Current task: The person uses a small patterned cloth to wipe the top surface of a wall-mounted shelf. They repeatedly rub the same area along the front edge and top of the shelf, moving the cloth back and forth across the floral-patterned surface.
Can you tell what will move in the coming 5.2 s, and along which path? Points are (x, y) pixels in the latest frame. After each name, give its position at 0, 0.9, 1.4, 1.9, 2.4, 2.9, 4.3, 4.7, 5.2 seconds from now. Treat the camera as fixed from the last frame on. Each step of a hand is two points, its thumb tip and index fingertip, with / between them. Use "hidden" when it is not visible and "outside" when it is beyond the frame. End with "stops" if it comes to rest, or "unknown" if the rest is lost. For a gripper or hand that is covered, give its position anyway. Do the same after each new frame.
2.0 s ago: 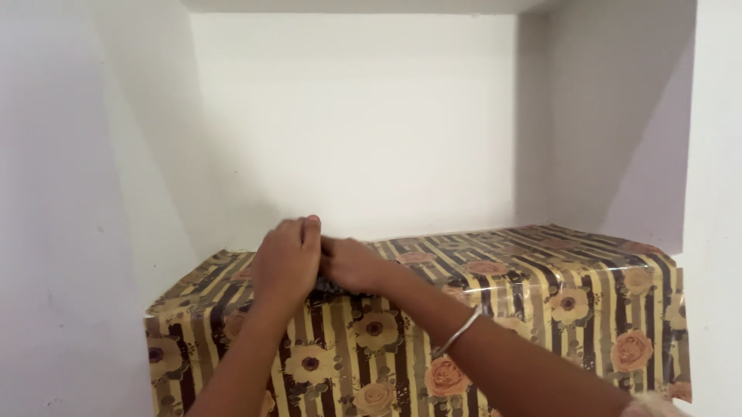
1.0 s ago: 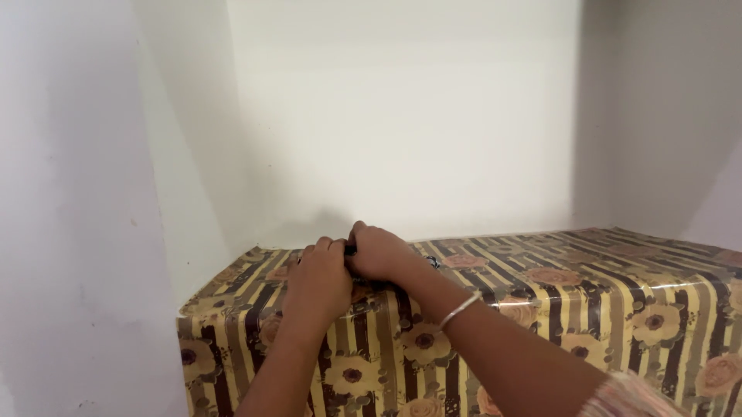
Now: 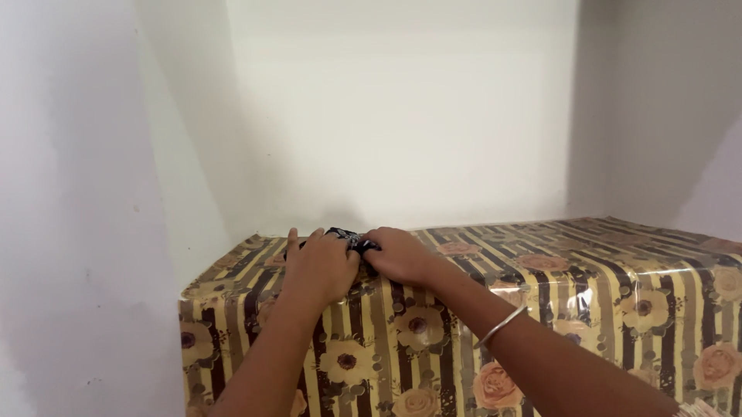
small dark cloth with white pattern: (351, 242) (352, 253) (350, 248) (344, 249) (314, 262) (306, 251) (295, 262) (308, 253) (324, 248)
left hand: (350, 252)/(342, 253) (351, 274)/(335, 264) (343, 271)/(339, 251) (337, 274)/(332, 277) (304, 290)/(301, 295) (306, 276)/(307, 272) (313, 273)/(289, 260) (308, 267)/(300, 288) (317, 269)/(318, 273)
right hand: (369, 253)/(366, 242) (369, 263)/(361, 256) (363, 260)/(360, 249) (363, 260)/(361, 261) (336, 268)/(330, 268) (320, 262)/(331, 256) (319, 274)/(314, 256) (320, 260)/(327, 263) (333, 256)/(347, 268)

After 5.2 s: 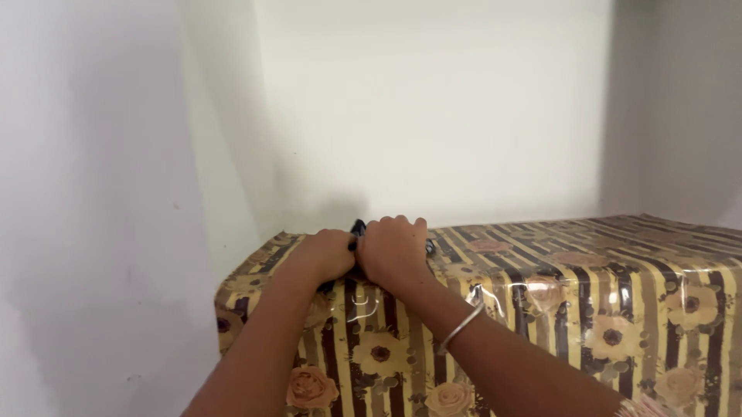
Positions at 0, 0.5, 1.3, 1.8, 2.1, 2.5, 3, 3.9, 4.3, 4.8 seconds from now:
small dark cloth with white pattern: (356, 235) (368, 234) (384, 244) (387, 237) (396, 237) (398, 234) (396, 226) (418, 233) (431, 239) (434, 231)
left hand: (349, 255)/(349, 259) (363, 255)/(359, 258) (376, 250)/(371, 257) (376, 251)/(372, 257) (387, 247)/(375, 259) (392, 247)/(388, 250) (386, 233)/(387, 237) (409, 240)/(401, 248) (420, 234)/(419, 250) (425, 234)/(428, 238)
right hand: (365, 243)/(378, 255) (378, 255)/(386, 249) (392, 255)/(406, 259) (400, 261)/(405, 256) (402, 242)/(413, 254) (411, 238)/(421, 245) (410, 242)/(419, 230) (429, 236)/(436, 246) (442, 229)/(450, 244) (451, 249)/(455, 250)

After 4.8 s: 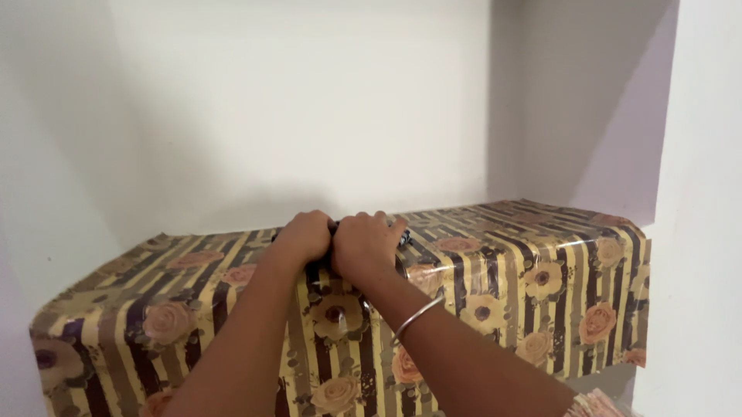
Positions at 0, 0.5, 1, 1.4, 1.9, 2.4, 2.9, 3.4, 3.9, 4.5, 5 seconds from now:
small dark cloth with white pattern: (333, 229) (338, 224) (352, 226) (361, 245) (363, 229) (358, 230) (356, 227) (373, 227) (386, 232) (398, 236) (412, 231)
left hand: (324, 233)/(329, 237) (326, 234)/(334, 238) (336, 233)/(337, 237) (351, 233)/(351, 238) (359, 239)/(351, 232) (352, 238)/(347, 233) (354, 239)/(348, 220) (363, 246)/(358, 239) (384, 239)/(377, 225) (397, 241)/(384, 231) (403, 235)/(392, 238)
right hand: (348, 246)/(353, 246) (348, 239)/(353, 244) (355, 229)/(360, 232) (368, 224)/(369, 234) (378, 227)/(375, 223) (375, 238)/(378, 242) (363, 237)/(369, 246) (377, 233)/(389, 229) (398, 229)/(404, 238) (404, 231)/(401, 230) (414, 235)/(404, 229)

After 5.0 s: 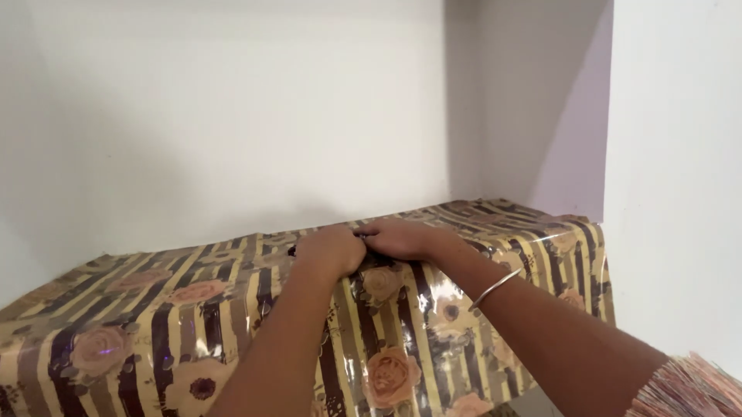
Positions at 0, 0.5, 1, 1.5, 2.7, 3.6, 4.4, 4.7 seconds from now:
small dark cloth with white pattern: (362, 236) (363, 242) (361, 238) (366, 256) (380, 236) (388, 238) (392, 230) (391, 231)
left hand: (351, 241)/(342, 244) (357, 247)/(345, 246) (360, 248)/(353, 229) (356, 257)/(353, 233) (368, 248)/(362, 242) (366, 249)/(376, 231) (385, 250)/(381, 220) (384, 250)/(380, 231)
right hand: (362, 240)/(356, 234) (366, 242)/(358, 236) (369, 241)/(362, 234) (360, 230)/(370, 242) (377, 240)/(386, 237) (383, 246)/(396, 247) (393, 232)/(402, 231) (393, 232)/(402, 229)

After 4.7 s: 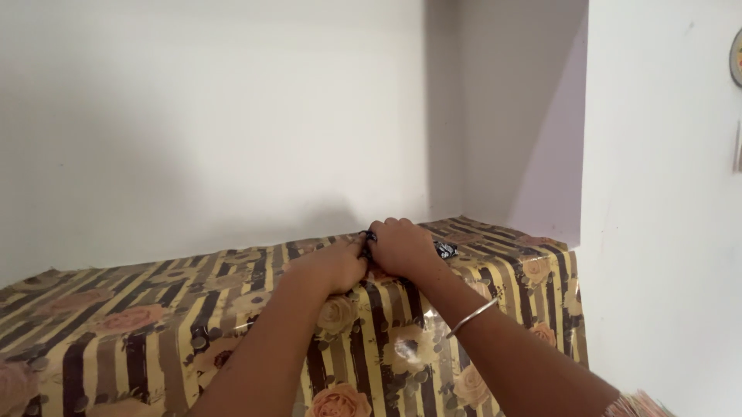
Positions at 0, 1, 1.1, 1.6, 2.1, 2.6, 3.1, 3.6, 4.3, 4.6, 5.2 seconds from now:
small dark cloth with white pattern: (370, 240) (365, 236) (365, 236) (349, 248) (356, 245) (392, 256) (379, 247) (368, 248) (302, 267) (197, 301) (202, 289)
left hand: (361, 259)/(358, 240) (375, 256)/(364, 231) (371, 256)/(362, 230) (362, 267)/(350, 243) (353, 244)/(337, 223) (376, 235)/(364, 265) (379, 254)/(367, 266) (363, 261)/(355, 245) (282, 235)/(285, 215) (173, 312)/(174, 295) (176, 300)/(167, 305)
right hand: (371, 241)/(381, 238) (373, 242)/(368, 235) (371, 243)/(368, 234) (356, 253)/(348, 241) (357, 256)/(351, 249) (386, 268)/(385, 260) (385, 260)/(374, 255) (372, 248)/(363, 249) (291, 228)/(290, 217) (188, 308)/(193, 290) (212, 304)/(200, 280)

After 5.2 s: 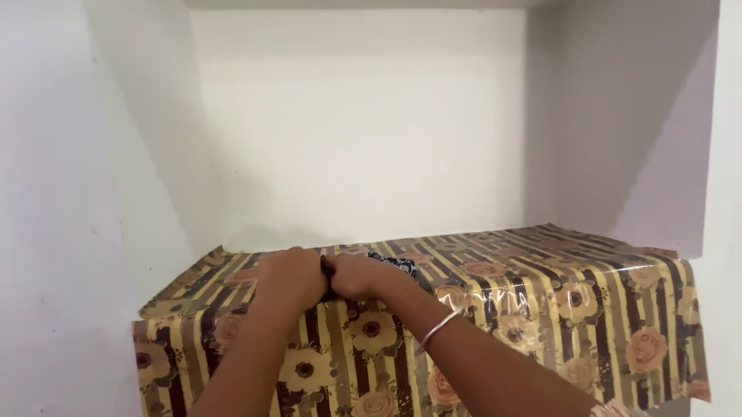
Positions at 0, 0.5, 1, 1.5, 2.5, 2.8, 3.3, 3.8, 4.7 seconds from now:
small dark cloth with white pattern: (328, 270) (325, 274) (329, 262) (328, 262) (335, 259) (337, 262) (352, 255) (349, 261) (379, 263)
left hand: (312, 276)/(304, 280) (321, 285)/(314, 263) (320, 266)/(321, 256) (321, 268)/(315, 250) (330, 265)/(324, 249) (333, 274)/(331, 247) (341, 264)/(336, 254) (348, 268)/(341, 261) (373, 269)/(378, 262)
right hand: (336, 282)/(324, 264) (335, 279)/(327, 267) (338, 264)/(326, 249) (339, 266)/(322, 249) (343, 267)/(331, 251) (346, 265)/(335, 251) (357, 265)/(344, 251) (360, 265)/(349, 255) (391, 266)/(392, 262)

